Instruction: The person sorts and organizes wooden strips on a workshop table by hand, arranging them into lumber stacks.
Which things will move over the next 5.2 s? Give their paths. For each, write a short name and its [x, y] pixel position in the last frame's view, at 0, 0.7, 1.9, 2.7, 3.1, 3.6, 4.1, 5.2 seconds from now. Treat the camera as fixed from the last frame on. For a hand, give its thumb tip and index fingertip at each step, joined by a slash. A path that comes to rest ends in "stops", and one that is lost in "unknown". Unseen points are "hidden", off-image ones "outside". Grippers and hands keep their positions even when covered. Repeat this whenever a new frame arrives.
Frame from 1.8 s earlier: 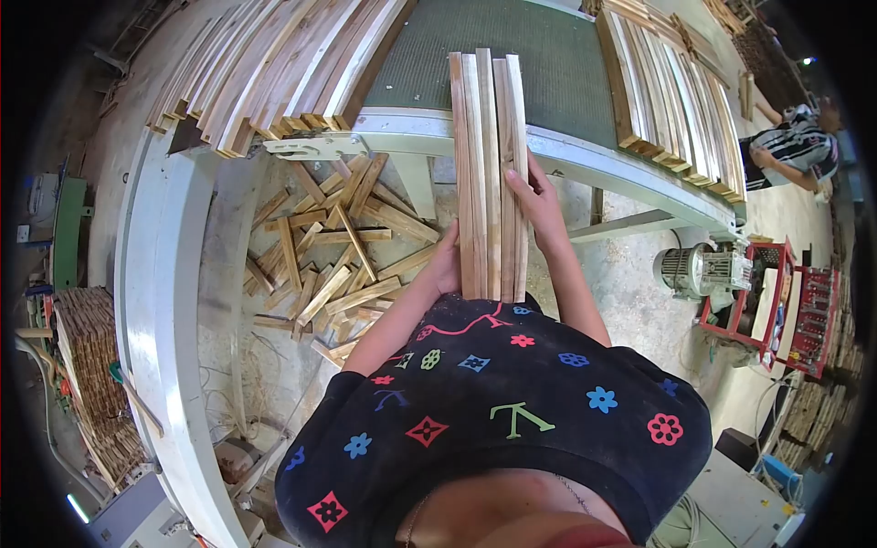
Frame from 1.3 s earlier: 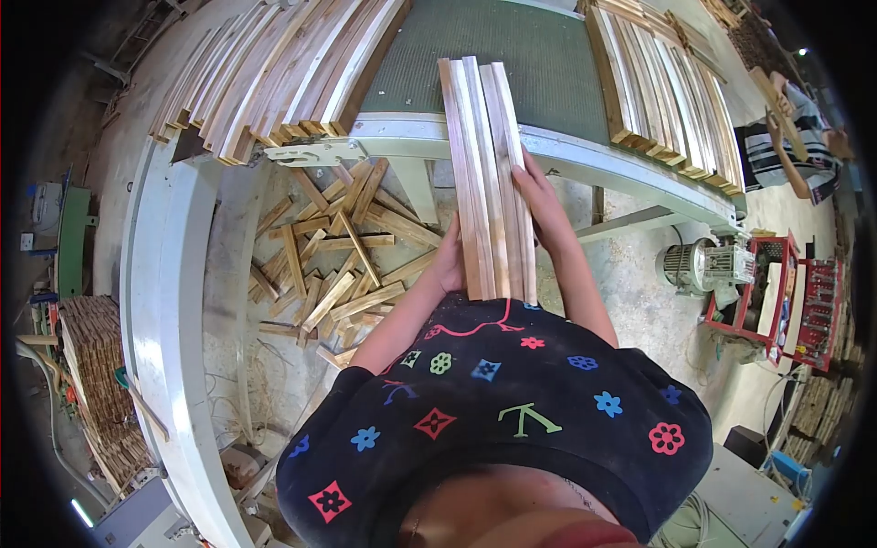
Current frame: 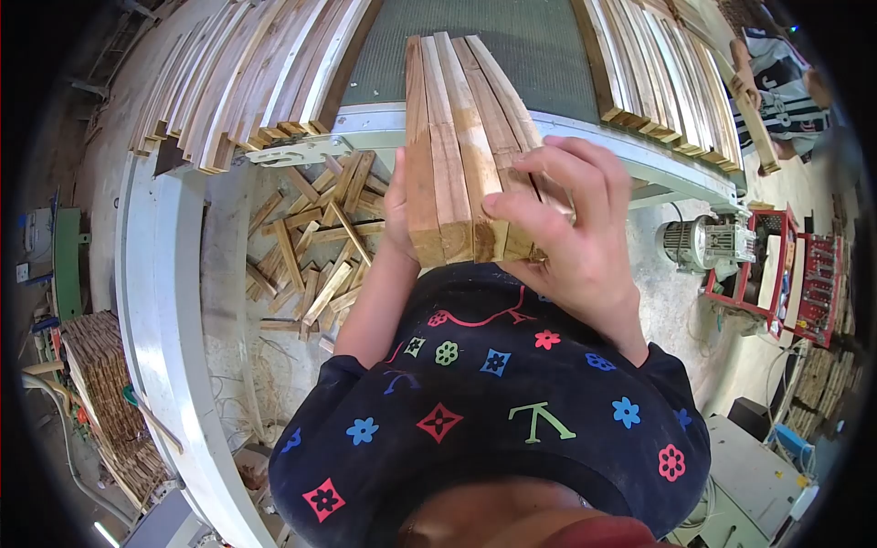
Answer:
bundle of wooden strips: [466, 144] [460, 168] [453, 160] [457, 157] [457, 153] [450, 152] [458, 159] [389, 50]
left hand: [390, 147]/[461, 125] [415, 199]/[478, 189] [430, 205]/[475, 204] [439, 198]/[496, 200] [439, 197]/[487, 197] [417, 193]/[476, 188] [436, 200]/[493, 202] [385, 311]/[368, 321]
right hand: [513, 240]/[496, 204] [482, 89]/[512, 42] [473, 131]/[483, 117] [467, 83]/[493, 89] [436, 171]/[475, 107] [383, 193]/[367, 143] [436, 79]/[467, 58] [417, 7]/[425, 8]

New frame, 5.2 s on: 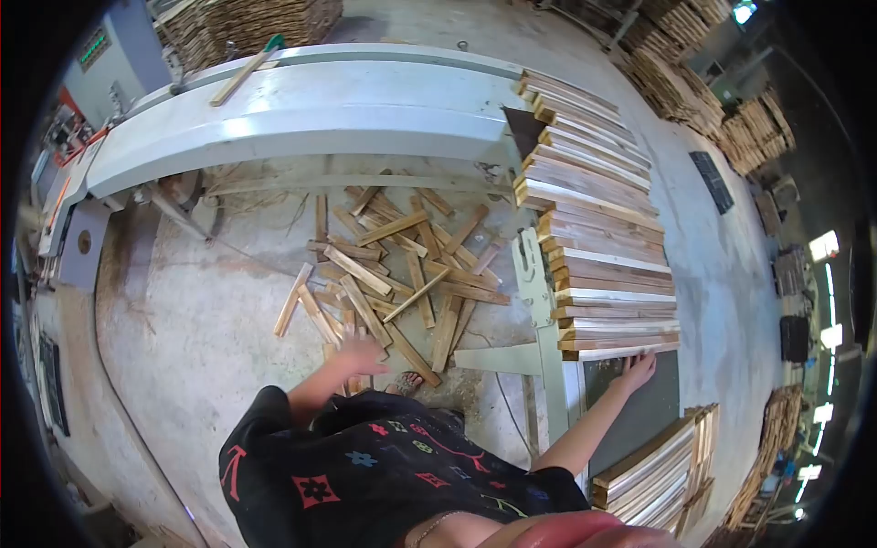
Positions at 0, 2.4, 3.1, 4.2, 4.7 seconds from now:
bundle of wooden strips: [617, 336] hidden [617, 289] stops
bundle of wooden strips: [657, 464] [657, 464] [657, 464] [657, 433] [559, 415]
left hand: [392, 370]/[373, 348] [339, 460]/[343, 433] [372, 371]/[379, 354] [414, 334]/[412, 320] [537, 397]/[534, 436]
right hand: [654, 351]/[651, 352] [637, 333]/[640, 333] [643, 345]/[644, 343] [635, 430]/[650, 454] [549, 437]/[572, 450]

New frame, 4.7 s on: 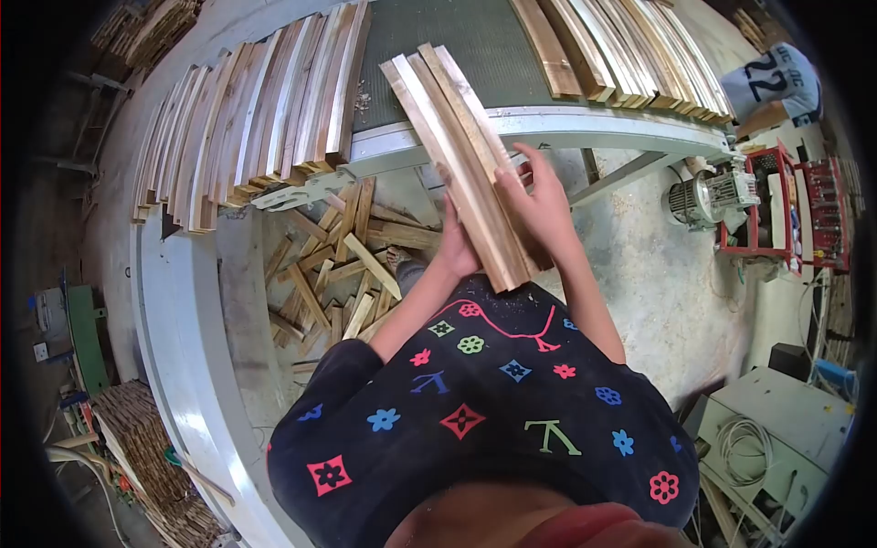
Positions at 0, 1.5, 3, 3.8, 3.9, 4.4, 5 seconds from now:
bundle of wooden strips: [463, 167] [469, 180] [365, 74] stops
bundle of wooden strips: [582, 48] [582, 48] [567, 38] [560, 35] [561, 35] [564, 49] [562, 63]
left hand: [442, 190]/[499, 182] [444, 213]/[492, 202] [361, 286]/[409, 262] [399, 273]/[441, 262] [411, 264]/[451, 257] [474, 224]/[510, 232] [485, 213]/[523, 227]
right hand: [494, 178]/[519, 141] [496, 185]/[499, 166] [559, 56]/[583, 28] [561, 50]/[591, 33] [559, 50]/[589, 32] [561, 72]/[600, 52] [556, 80]/[599, 52]

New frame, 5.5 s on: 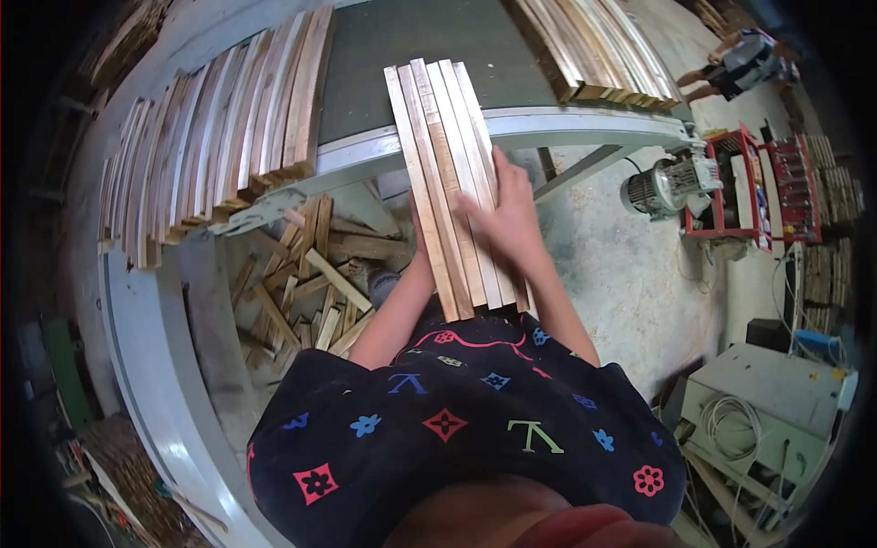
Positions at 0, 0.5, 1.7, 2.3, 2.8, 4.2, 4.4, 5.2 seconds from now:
bundle of wooden strips: [452, 185] [442, 195] [422, 196] [424, 193] [411, 167] [433, 179] [442, 196] [429, 168]
left hand: [415, 183]/[465, 166] [399, 225]/[437, 202] [401, 240]/[466, 224] [396, 248]/[441, 232] [330, 195]/[396, 161] [403, 252]/[447, 240] [421, 229]/[476, 223] [404, 195]/[458, 181]
right hand: [461, 200]/[500, 152] [474, 184]/[483, 155] [505, 186]/[492, 183] [446, 199]/[455, 161] [512, 178]/[455, 124] [418, 228]/[395, 251] [374, 182]/[323, 180] [404, 176]/[418, 111]

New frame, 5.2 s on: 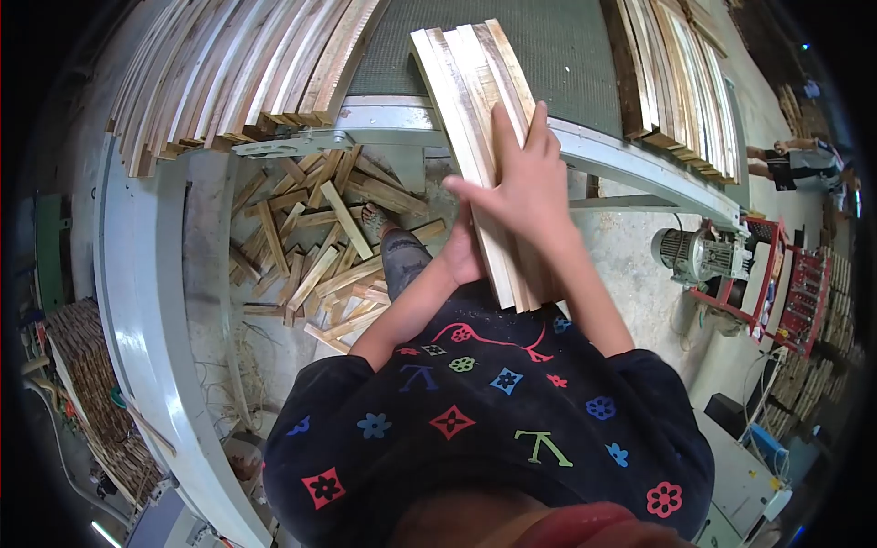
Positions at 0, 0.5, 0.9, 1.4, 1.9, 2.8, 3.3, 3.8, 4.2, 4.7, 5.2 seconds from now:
bundle of wooden strips: [491, 162] [418, 36] [390, 27] stops
bundle of wooden strips: [647, 71] [647, 71] [647, 71] [635, 62] [600, 41] [535, 183] [531, 173] [529, 174] [533, 182] [524, 182] [555, 122]
left hand: [458, 189]/[519, 190] [366, 170]/[454, 186] [407, 136]/[459, 168] [629, 135]/[611, 108] [591, 158]/[585, 145] [503, 206]/[550, 214] [497, 208]/[553, 211] [499, 205]/[545, 205] [506, 215]/[566, 220] [470, 190]/[539, 213] [543, 178]/[572, 169]
right hand: [468, 172]/[511, 103] [379, 1]/outside [500, 124]/[495, 109] [634, 129]/[679, 144] [599, 46]/[645, 43] [574, 193]/[581, 164] [571, 179]/[575, 151] [569, 205]/[581, 167] [586, 212]/[585, 181] [542, 190]/[491, 183] [588, 144]/[635, 114]

